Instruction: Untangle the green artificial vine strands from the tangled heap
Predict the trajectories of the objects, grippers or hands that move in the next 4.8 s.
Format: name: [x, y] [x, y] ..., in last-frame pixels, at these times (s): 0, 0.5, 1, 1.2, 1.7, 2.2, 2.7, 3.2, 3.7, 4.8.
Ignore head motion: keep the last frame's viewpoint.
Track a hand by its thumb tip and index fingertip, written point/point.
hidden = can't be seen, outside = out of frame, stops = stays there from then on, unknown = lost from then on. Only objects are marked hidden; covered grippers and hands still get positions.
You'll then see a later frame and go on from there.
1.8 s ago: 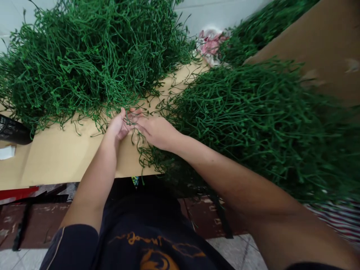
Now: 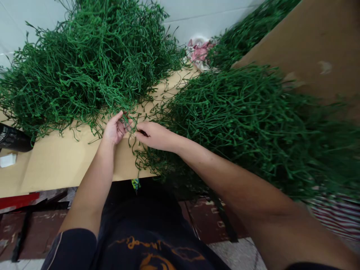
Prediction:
green artificial vine strand: [129, 125] [133, 122] [132, 120] [130, 124] [137, 165] hidden hidden hidden hidden hidden
green artificial vine strand: hidden hidden hidden hidden hidden [123, 129] [128, 123] [130, 125] [119, 167] hidden
left hand: [121, 112]/[127, 111] [123, 112]/[125, 112] [123, 112]/[125, 112] [121, 111]/[122, 112] [117, 113]/[116, 115] [128, 118]/[126, 122] [122, 113]/[123, 117] [125, 111]/[127, 118] unknown
right hand: [136, 134]/[143, 136] [140, 125]/[143, 121] [135, 121]/[141, 123] [130, 130]/[137, 131] [134, 164]/[138, 172] [143, 112]/[145, 105] [137, 124]/[140, 128] [137, 128]/[136, 130] [134, 155]/[136, 162] [132, 144]/[131, 148]

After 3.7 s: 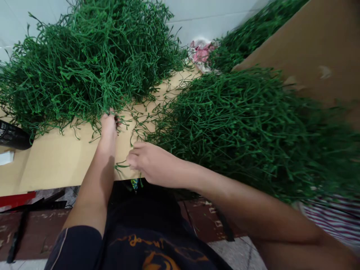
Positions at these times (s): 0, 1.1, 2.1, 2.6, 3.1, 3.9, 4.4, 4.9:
green artificial vine strand: hidden [124, 130] [124, 134] [137, 126] [131, 132] [159, 138] [224, 98] [219, 105]
green artificial vine strand: hidden hidden hidden hidden hidden [124, 127] [129, 131] [131, 131]
right hand: [137, 154]/[139, 162] [135, 143]/[134, 147] [130, 143]/[131, 147] [140, 134]/[143, 140] [134, 139]/[137, 143] [162, 149]/[186, 163] [212, 107]/[229, 124] [232, 105]/[238, 126]

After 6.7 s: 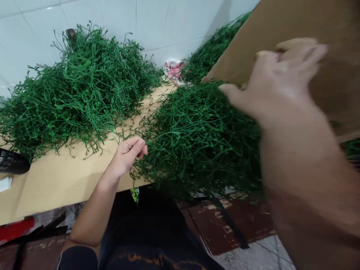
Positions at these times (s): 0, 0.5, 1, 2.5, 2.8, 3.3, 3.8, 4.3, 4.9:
green artificial vine strand: [147, 149] [147, 139] hidden hidden hidden hidden hidden hidden hidden
green artificial vine strand: hidden hidden hidden [119, 137] [120, 136] [124, 133] [124, 154] hidden hidden
left hand: [146, 140]/[144, 154] [153, 147]/[146, 161] [129, 212]/[124, 217] [122, 141]/[122, 150] [123, 141]/[123, 150] [117, 130]/[122, 134] [116, 117]/[118, 123] [130, 122]/[132, 127] [123, 118]/[126, 122]
right hand: [215, 88]/[241, 67] [143, 129]/[164, 137] [218, 78]/[210, 88] [119, 131]/[126, 138] [118, 124]/[125, 132] [128, 131]/[134, 137] [131, 156]/[129, 160] [162, 109]/[168, 98] [135, 129]/[135, 133]

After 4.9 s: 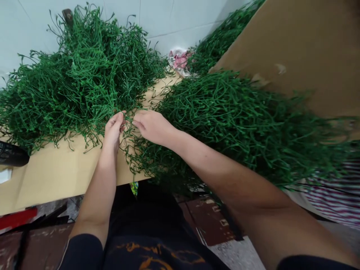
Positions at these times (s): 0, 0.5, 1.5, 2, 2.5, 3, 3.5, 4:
green artificial vine strand: [128, 120] [129, 128] [128, 122] [175, 107] hidden hidden hidden hidden
green artificial vine strand: hidden hidden hidden hidden [136, 124] [134, 124] [127, 122] [121, 130]
left hand: [122, 111]/[125, 115] [123, 114]/[124, 118] [124, 115]/[129, 115] [115, 117]/[119, 118] [140, 125]/[140, 127] [137, 125]/[137, 130] [126, 123]/[126, 118] [120, 135]/[123, 137]
right hand: [135, 122]/[135, 126] [134, 142]/[133, 147] [132, 127]/[131, 129] [167, 129]/[167, 135] [136, 118]/[140, 120] [132, 117]/[137, 121] [129, 115]/[134, 124] [121, 118]/[124, 123]

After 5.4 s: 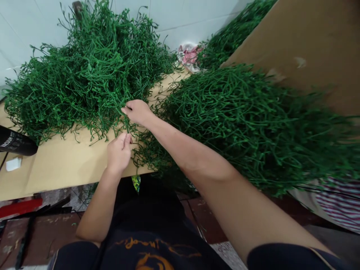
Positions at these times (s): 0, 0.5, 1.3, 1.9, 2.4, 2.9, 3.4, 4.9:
green artificial vine strand: hidden hidden hidden hidden hidden [132, 111] [178, 131] hidden
left hand: [129, 136]/[130, 146] [140, 146]/[137, 157] [114, 113]/[112, 111] [129, 126]/[130, 135] [142, 136]/[140, 133] [130, 110]/[134, 116] [171, 144]/[169, 155] [130, 117]/[132, 129]
right hand: [122, 109]/[127, 116] [129, 106]/[132, 111] [133, 106]/[135, 113] [127, 110]/[134, 115] [136, 103]/[139, 110] [131, 107]/[139, 115] [149, 87]/[150, 97] [133, 112]/[136, 121]

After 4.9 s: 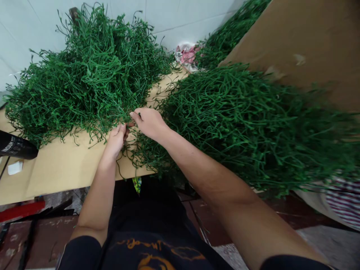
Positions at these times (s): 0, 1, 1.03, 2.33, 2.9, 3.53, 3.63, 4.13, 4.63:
green artificial vine strand: [128, 122] [139, 123] [140, 123] [181, 108] hidden hidden hidden hidden hidden
green artificial vine strand: hidden hidden hidden [115, 119] [128, 122] [127, 151] [130, 148] hidden hidden
green artificial vine strand: hidden hidden hidden hidden hidden hidden [118, 126] [122, 128] [125, 131]
left hand: [128, 120]/[130, 132] [137, 118]/[140, 117] [139, 118]/[141, 118] [113, 109]/[114, 110] [132, 115]/[132, 116] unknown
right hand: [131, 115]/[134, 123] [144, 125]/[145, 131] [144, 125]/[143, 132] [183, 112]/[188, 122] [129, 123]/[127, 126] [130, 145]/[135, 155] [133, 141]/[136, 150] [166, 107]/[175, 81] [137, 135]/[144, 142]

